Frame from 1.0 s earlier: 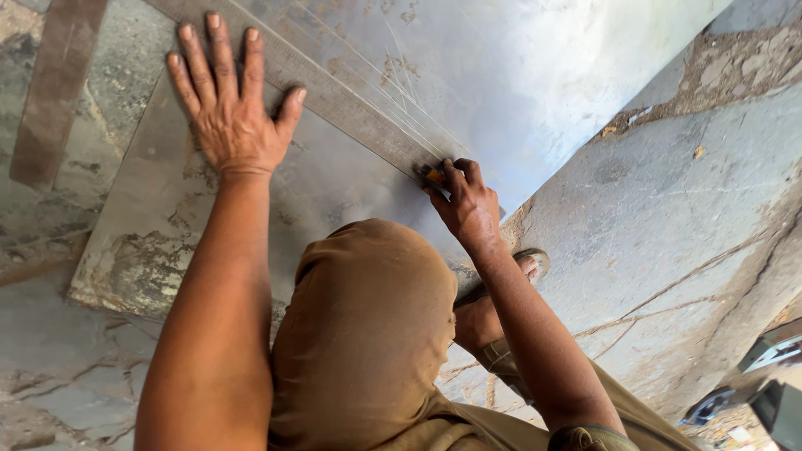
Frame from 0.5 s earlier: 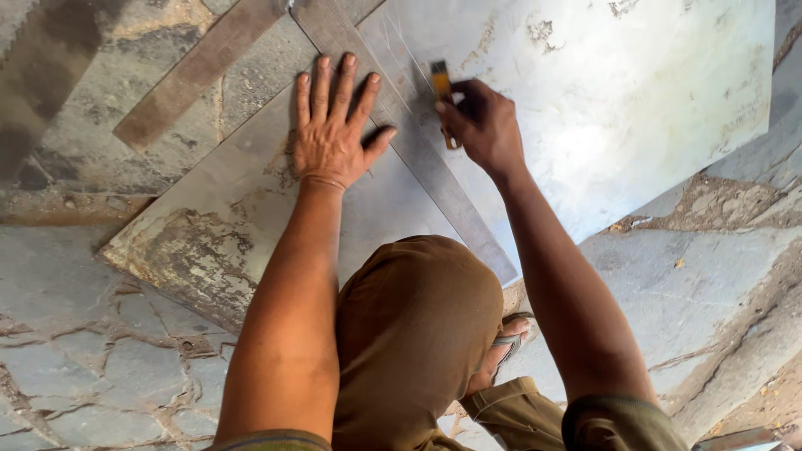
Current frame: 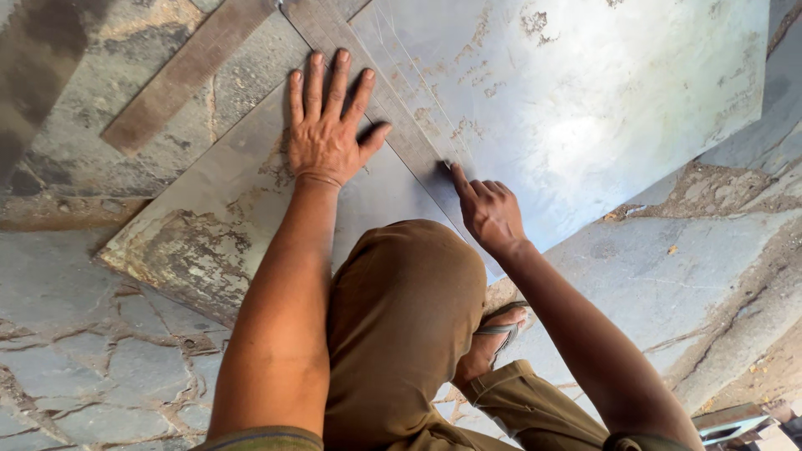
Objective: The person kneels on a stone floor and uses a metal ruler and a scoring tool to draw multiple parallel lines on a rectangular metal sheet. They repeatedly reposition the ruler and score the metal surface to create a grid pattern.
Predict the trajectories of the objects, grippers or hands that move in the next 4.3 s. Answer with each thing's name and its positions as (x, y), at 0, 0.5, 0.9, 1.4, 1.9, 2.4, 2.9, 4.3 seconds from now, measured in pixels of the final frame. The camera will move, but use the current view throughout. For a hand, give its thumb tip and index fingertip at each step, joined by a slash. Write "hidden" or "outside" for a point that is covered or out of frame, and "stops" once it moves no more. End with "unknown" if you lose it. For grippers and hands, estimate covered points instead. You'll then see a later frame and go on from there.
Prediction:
L-shaped metal square ruler: (385, 113) (403, 131) (404, 131) (331, 192) (335, 175) (354, 179) (358, 204) (326, 292)
yellow and black scoring tool: (447, 169) (463, 183) (499, 222) (458, 238) (419, 253) (425, 248) hidden (364, 370)
left hand: (387, 127)/(370, 68) (392, 125)/(372, 68) (394, 125)/(369, 70) (308, 163)/(279, 118) (305, 143)/(287, 92) (312, 145)/(298, 90) (316, 156)/(304, 102) (198, 288)/(196, 256)
right hand: (462, 184)/(447, 151) (477, 198)/(464, 164) (485, 233)/(504, 214) (421, 266)/(433, 258) (408, 268)/(434, 248) (415, 266)/(436, 252) (415, 276)/(442, 254) (350, 361)/(368, 372)

